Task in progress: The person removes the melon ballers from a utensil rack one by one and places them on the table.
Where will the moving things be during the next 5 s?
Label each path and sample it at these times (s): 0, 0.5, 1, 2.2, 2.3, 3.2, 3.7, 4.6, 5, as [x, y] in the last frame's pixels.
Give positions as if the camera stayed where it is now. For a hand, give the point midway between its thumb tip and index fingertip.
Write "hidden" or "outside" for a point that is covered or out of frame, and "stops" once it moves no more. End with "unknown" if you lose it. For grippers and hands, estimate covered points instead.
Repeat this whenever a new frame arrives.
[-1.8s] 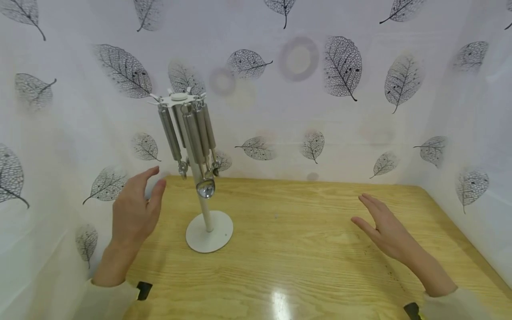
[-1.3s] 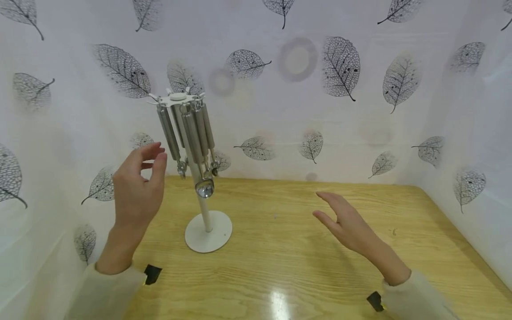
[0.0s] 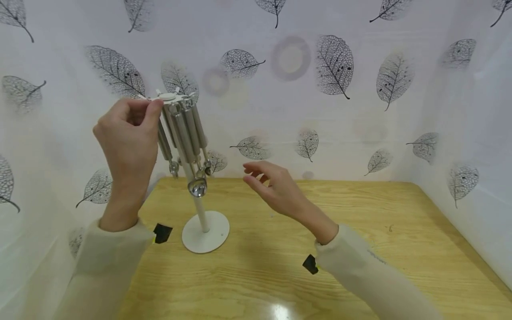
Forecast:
large steel melon baller: [188, 153] [188, 153] [188, 153] [176, 142] [175, 142] [173, 152] [238, 155] [291, 203] [283, 211]
right hand: [243, 173] [229, 170] [216, 164] [178, 146] [178, 145] [169, 149] [233, 150] [289, 194] [280, 204]

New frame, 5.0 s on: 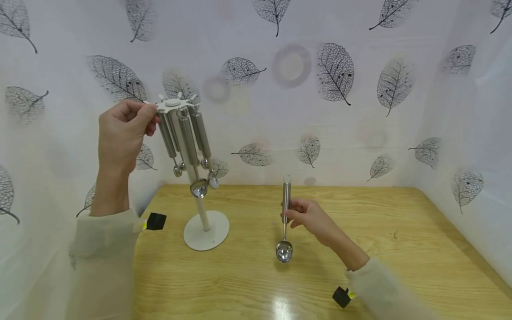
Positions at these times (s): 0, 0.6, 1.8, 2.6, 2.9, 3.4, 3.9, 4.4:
large steel melon baller: [286, 220] [264, 231] [266, 235] stops
right hand: [283, 212] [262, 223] [266, 226] [270, 221] [270, 217] [252, 192] [223, 167] [204, 158]

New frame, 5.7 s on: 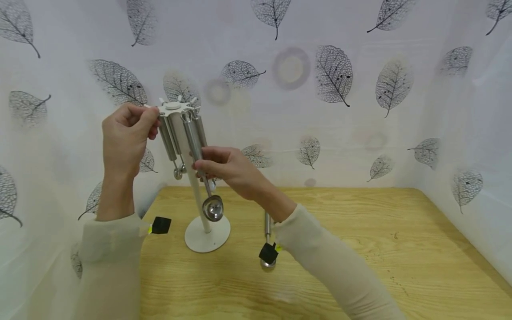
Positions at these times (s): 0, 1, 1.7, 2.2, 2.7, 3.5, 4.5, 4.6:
large steel melon baller: [201, 166] [259, 181] [286, 205] [284, 227] [286, 229] stops
right hand: [194, 161] [252, 175] [281, 200] [279, 221] [281, 221] [282, 219] [283, 222] [283, 223]

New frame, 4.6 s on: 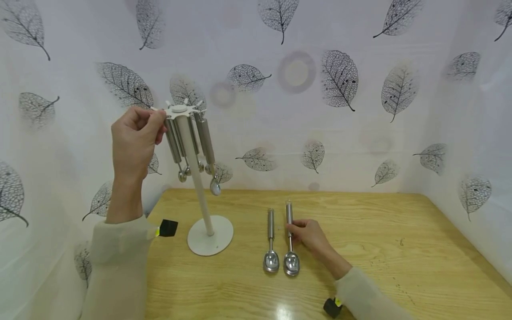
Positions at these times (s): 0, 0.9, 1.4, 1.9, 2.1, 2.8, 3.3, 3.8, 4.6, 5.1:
large steel melon baller: [210, 157] [210, 157] [210, 157] [210, 157] [210, 157] [210, 157] [210, 157] [209, 158] [213, 160] [247, 163]
right hand: [286, 227] [283, 232] [287, 228] [273, 211] [263, 199] [238, 166] [227, 160] [213, 155] [208, 149] [242, 157]

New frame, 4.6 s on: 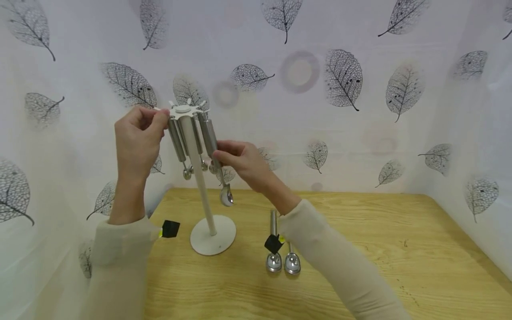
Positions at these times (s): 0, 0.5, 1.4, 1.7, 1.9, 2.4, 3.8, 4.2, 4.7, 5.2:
large steel melon baller: [216, 160] [250, 163] [316, 200] [320, 207] [317, 214] [313, 230] [312, 236] [309, 237] stops
right hand: [211, 149] [245, 157] [313, 192] [316, 199] [313, 207] [309, 221] [307, 223] [306, 225] [303, 228] [302, 231]

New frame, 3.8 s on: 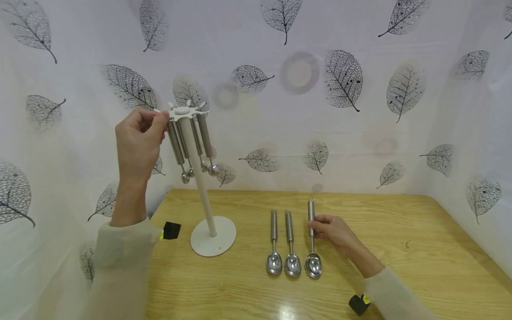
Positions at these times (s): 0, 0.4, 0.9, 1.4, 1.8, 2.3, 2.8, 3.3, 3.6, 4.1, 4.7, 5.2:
white utensil rack: [201, 182] [201, 182] [201, 182] [201, 182] [200, 182] [200, 182] [201, 181] [201, 182] [200, 182] [199, 181] [205, 179] [216, 178]
left hand: [164, 116] [164, 116] [164, 116] [164, 116] [164, 116] [164, 116] [164, 116] [159, 108] [172, 113] [172, 112] [173, 114] [184, 110]
right hand: [308, 224] [306, 226] [304, 229] [303, 232] [303, 232] [306, 223] [284, 204] [268, 190] [263, 186] [260, 184] [257, 177] [246, 161]

